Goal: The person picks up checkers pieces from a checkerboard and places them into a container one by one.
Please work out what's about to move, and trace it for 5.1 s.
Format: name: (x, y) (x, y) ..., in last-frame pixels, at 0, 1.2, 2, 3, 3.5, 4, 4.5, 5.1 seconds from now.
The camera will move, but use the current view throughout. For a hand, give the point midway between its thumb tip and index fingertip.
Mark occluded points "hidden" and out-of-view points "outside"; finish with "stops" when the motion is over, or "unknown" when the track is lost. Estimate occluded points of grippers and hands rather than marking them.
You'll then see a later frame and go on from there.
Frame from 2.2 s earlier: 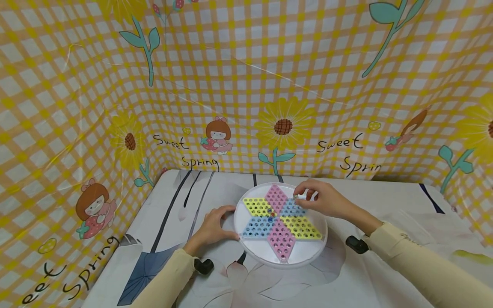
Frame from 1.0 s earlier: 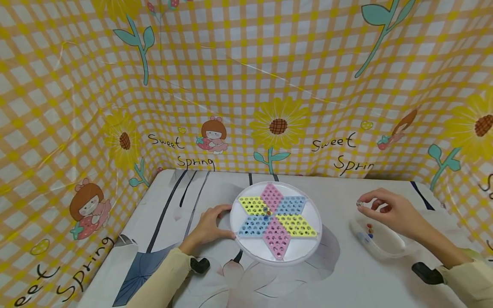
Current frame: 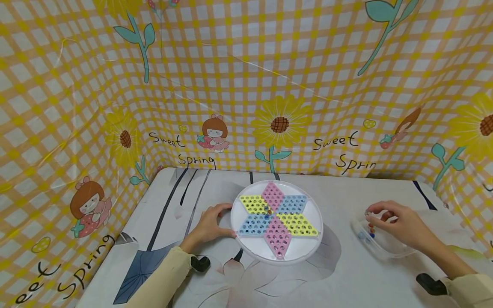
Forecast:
right hand: (378, 214) (375, 216) (376, 214) (364, 194) (355, 192) (335, 190) (312, 192) (296, 197)

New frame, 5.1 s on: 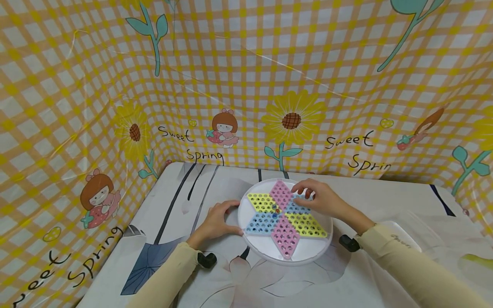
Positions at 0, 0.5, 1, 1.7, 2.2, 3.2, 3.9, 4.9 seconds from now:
red glass marble: (277, 210) (277, 210) (277, 210) (278, 211) (277, 211) (279, 207) (281, 204) (309, 203)
right hand: (306, 197) (297, 202) (292, 208) (291, 212) (290, 213) (294, 209) (296, 205) (322, 205)

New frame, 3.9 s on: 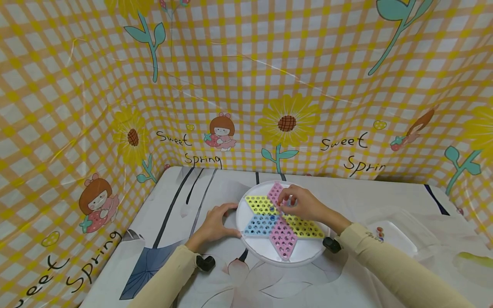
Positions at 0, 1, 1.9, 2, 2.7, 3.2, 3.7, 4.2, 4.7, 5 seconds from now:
red glass marble: (278, 205) (306, 204) (354, 211) (360, 213) (380, 218) (379, 220) (377, 219) (377, 219) (390, 231) (399, 239)
right hand: (293, 206) (318, 206) (366, 213) (373, 214) (391, 219) (392, 220) (388, 220) (387, 220) (387, 214) (387, 214)

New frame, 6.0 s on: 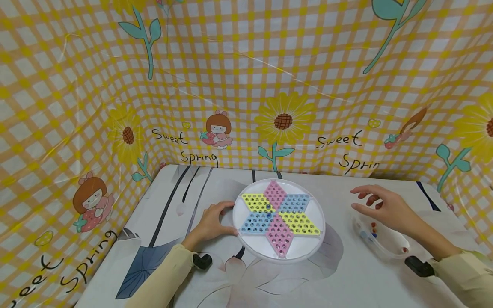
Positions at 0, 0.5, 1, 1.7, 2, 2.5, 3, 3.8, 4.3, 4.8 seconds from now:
right hand: (363, 199) (348, 197) (333, 194) (309, 191) (302, 192) (291, 196) (281, 205) (280, 214) stops

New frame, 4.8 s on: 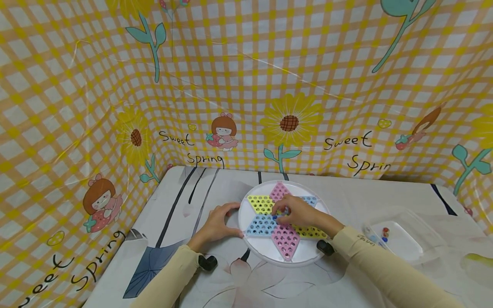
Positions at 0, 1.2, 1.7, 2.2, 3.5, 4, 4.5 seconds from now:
blue glass marble: (275, 217) (277, 202) (277, 202) (277, 201) (293, 197) (322, 196) (364, 205)
right hand: (287, 216) (291, 203) (291, 203) (290, 203) (306, 199) (333, 198) (374, 207)

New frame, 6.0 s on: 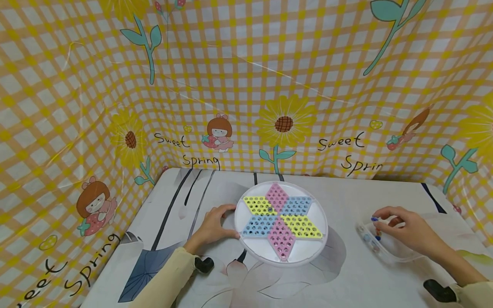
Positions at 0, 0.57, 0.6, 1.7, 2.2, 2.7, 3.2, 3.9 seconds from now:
right hand: (384, 220) (383, 219) (383, 219) (381, 213) (367, 203) (346, 194) (332, 190) (313, 186)

